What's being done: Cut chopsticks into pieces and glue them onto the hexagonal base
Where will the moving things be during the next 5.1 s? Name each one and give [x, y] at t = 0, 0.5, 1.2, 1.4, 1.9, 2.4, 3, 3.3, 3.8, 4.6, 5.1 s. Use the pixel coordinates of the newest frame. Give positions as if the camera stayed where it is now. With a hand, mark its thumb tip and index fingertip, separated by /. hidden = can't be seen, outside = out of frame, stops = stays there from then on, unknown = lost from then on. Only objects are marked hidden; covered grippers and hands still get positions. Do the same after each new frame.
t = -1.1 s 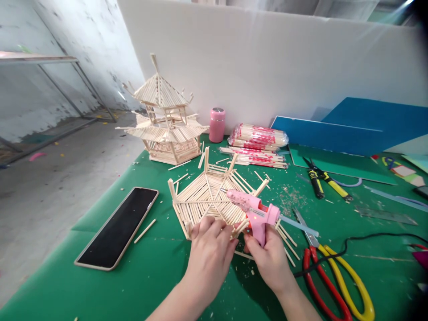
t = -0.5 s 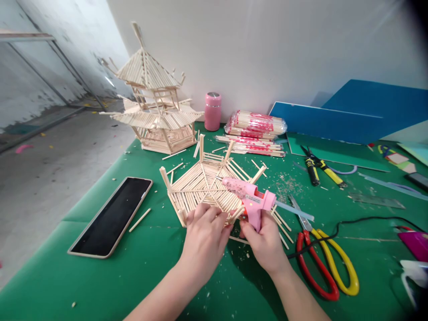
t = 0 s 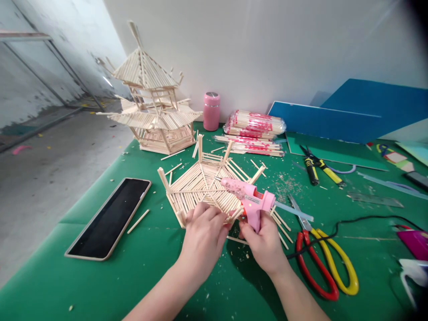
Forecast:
pink hot glue gun: [250, 198] [250, 198] [250, 198] [253, 198] [319, 220] [313, 288] [276, 278] [267, 274] [278, 259] [277, 264] [299, 282]
tiny wooden chopstick piece: hidden hidden hidden hidden [201, 261] hidden hidden hidden hidden [229, 271] [212, 255]
left hand: [228, 222]/[229, 224] [228, 221]/[229, 224] [228, 221]/[229, 224] [229, 225]/[230, 217] [174, 266]/[180, 263] [204, 269]/[206, 273] [228, 285]/[226, 304] [220, 279]/[222, 305] [221, 269]/[212, 295] [226, 274]/[226, 288] [208, 258]/[210, 268]
right hand: [243, 221]/[239, 211] [242, 222]/[239, 214] [242, 222]/[238, 213] [244, 221]/[239, 213] [283, 238]/[284, 237] [276, 309]/[270, 317] [230, 298]/[226, 297] [225, 286]/[226, 274] [231, 273]/[233, 271] [233, 276]/[229, 272] [267, 301]/[262, 299]

